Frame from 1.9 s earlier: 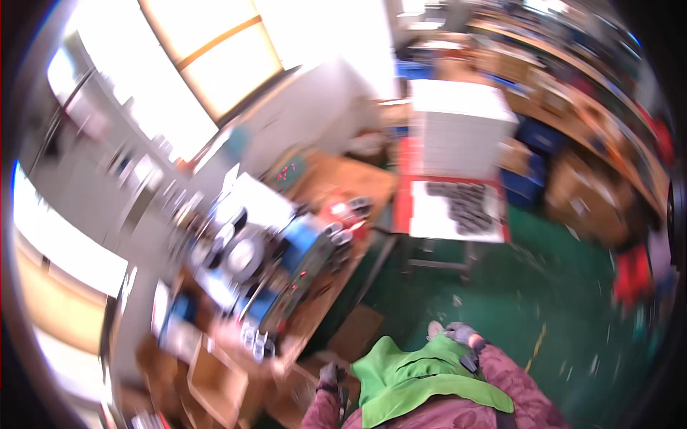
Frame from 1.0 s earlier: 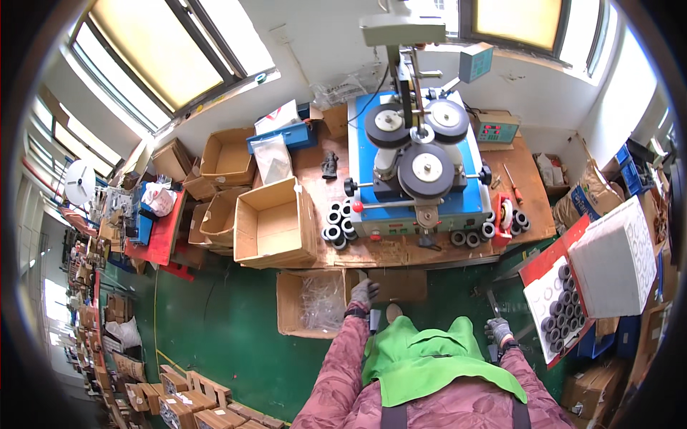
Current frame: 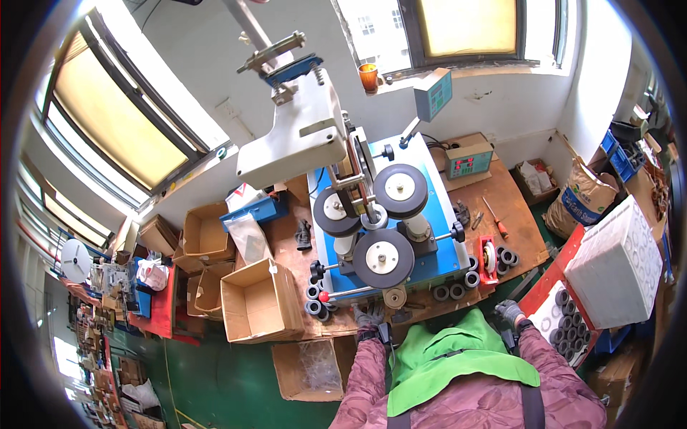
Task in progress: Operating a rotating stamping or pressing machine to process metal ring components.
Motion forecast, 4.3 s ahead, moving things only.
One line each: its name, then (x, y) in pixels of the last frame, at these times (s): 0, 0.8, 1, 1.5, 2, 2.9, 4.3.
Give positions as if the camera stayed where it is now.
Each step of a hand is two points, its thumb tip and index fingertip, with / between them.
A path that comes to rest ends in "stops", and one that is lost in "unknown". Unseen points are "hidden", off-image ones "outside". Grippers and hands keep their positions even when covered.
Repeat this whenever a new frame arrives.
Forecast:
left hand: (351, 303)/(366, 303) (351, 303)/(363, 303) (351, 304)/(363, 304) (353, 304)/(366, 301) (354, 304)/(367, 299) (290, 319)/(282, 319) (351, 301)/(366, 301)
right hand: (496, 307)/(496, 311) (498, 326)/(498, 328) (502, 328)/(500, 332) (509, 322)/(509, 324) (510, 316)/(511, 318) (502, 345)/(502, 342) (512, 326)/(512, 330)

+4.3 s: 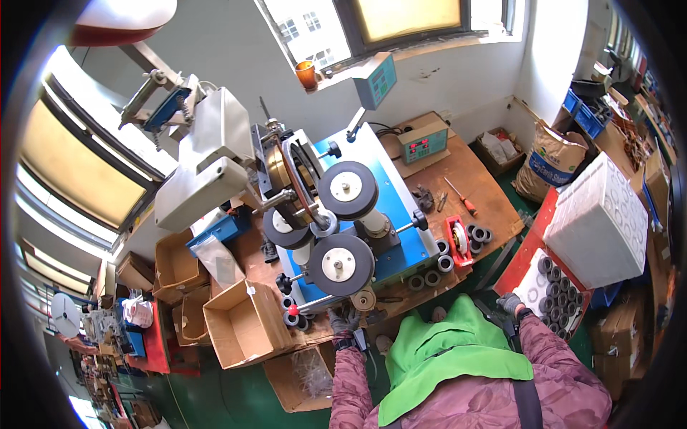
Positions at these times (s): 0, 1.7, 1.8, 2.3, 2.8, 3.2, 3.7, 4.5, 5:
roller clamp lever with red knob: (317, 302) (317, 302) (317, 302) (317, 302) (317, 302) (317, 302) (317, 302) (327, 300) (359, 346)
left hand: (327, 306)/(342, 302) (328, 307)/(341, 303) (329, 307)/(341, 303) (332, 308)/(344, 303) (331, 310)/(342, 305) (333, 312)/(344, 306) (328, 313)/(335, 310) (322, 317)/(314, 315) (336, 266)/(344, 257)
right hand: (497, 303)/(498, 306) (488, 303)/(487, 306) (488, 303)/(487, 306) (487, 299)/(487, 300) (492, 294)/(493, 298) (492, 272)/(491, 275) (432, 240)/(423, 244) (344, 231)/(346, 232) (338, 227)/(335, 234)

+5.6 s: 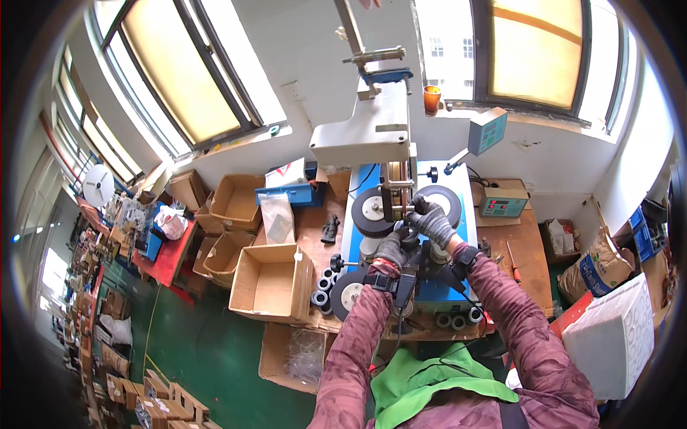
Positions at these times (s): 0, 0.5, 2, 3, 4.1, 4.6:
silver tape-wrapped metal ring: (407, 235) (415, 257) hidden hidden hidden hidden
dark gray metal ring: hidden hidden (553, 359) (408, 273) (408, 230) (406, 231)
left hand: (405, 228)/(408, 226) (419, 262)/(414, 253) (326, 339)/(325, 334) (297, 347)/(297, 345) (414, 247)/(414, 235) (342, 326)/(344, 323)
right hand: (407, 214)/(408, 209) (410, 232)/(408, 236) (542, 361)/(559, 361) (408, 283)/(412, 262) (410, 244)/(413, 219) (424, 240)/(412, 221)

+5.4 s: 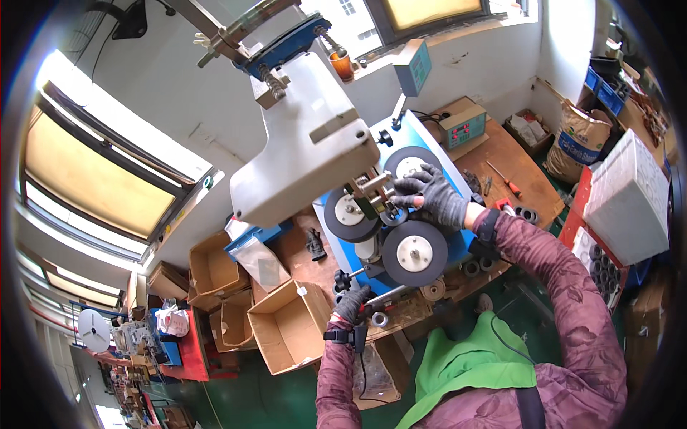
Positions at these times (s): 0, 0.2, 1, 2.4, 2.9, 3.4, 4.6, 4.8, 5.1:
left hand: (368, 298)/(369, 290) (365, 290)/(366, 290) (359, 293)/(350, 282) (423, 281)/(422, 272) (397, 239)/(392, 233) (390, 221)/(385, 215) (481, 269)/(478, 259) (464, 299)/(462, 296) (460, 291)/(461, 290)
right hand: (415, 215)/(396, 200) (432, 207)/(424, 191) (477, 165)/(471, 151) (449, 291)/(446, 289) (458, 277)/(456, 273) (399, 190)/(400, 193) (394, 189)/(390, 185) stops

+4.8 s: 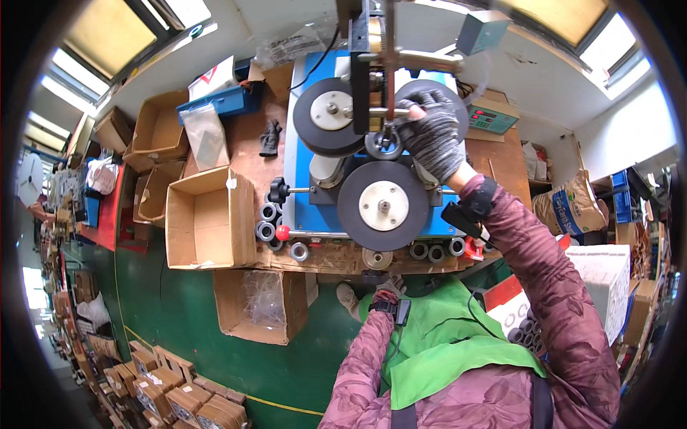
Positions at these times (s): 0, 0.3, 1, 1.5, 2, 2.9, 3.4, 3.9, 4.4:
left hand: (394, 275)/(393, 271) (393, 264)/(394, 263) (299, 336)/(299, 336) (289, 309)/(289, 308) (292, 314)/(288, 312) (298, 311)/(299, 311) (297, 311)/(299, 312) (301, 311)/(301, 310) (361, 320)/(367, 307)
right hand: (405, 121)/(402, 111) (406, 122)/(403, 112) (397, 122)/(397, 115) (396, 130)/(397, 117) (396, 132)/(398, 119) (399, 129)/(399, 116) (400, 128)/(400, 115) (399, 129)/(401, 118) (385, 317)/(373, 298)

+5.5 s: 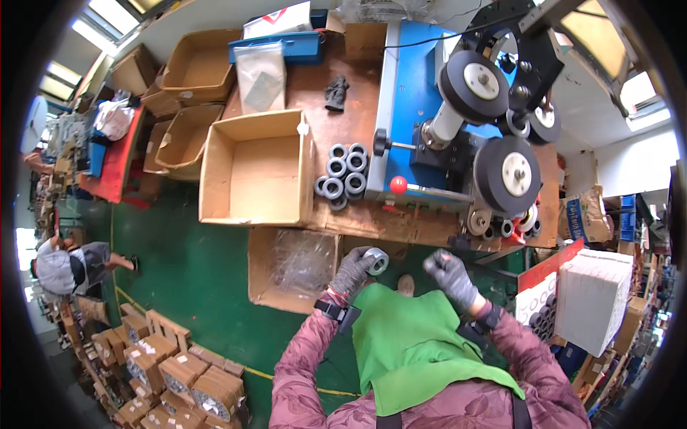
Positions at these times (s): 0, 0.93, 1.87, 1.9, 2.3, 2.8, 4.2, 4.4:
silver tape-wrapped metal ring: (375, 261) (321, 371) (230, 311) (226, 313) (249, 307) (261, 322) (284, 326) (327, 309)
strip of clear plastic tape: hidden (320, 351) (259, 271) (260, 266) (280, 284) (273, 310) hidden hidden
left hand: (376, 260)/(373, 250) (324, 374)/(309, 349) (242, 311)/(235, 307) (230, 309)/(228, 309) (248, 303)/(247, 303) (259, 320)/(262, 315) (280, 320)/(279, 317) (320, 303)/(320, 300)
right hand: (428, 263)/(433, 269) (328, 369)/(322, 363) (285, 273)/(286, 262) (301, 261)/(302, 252) (311, 284)/(314, 292) (274, 312)/(277, 321) (434, 235)/(436, 230) (467, 246)/(469, 239)

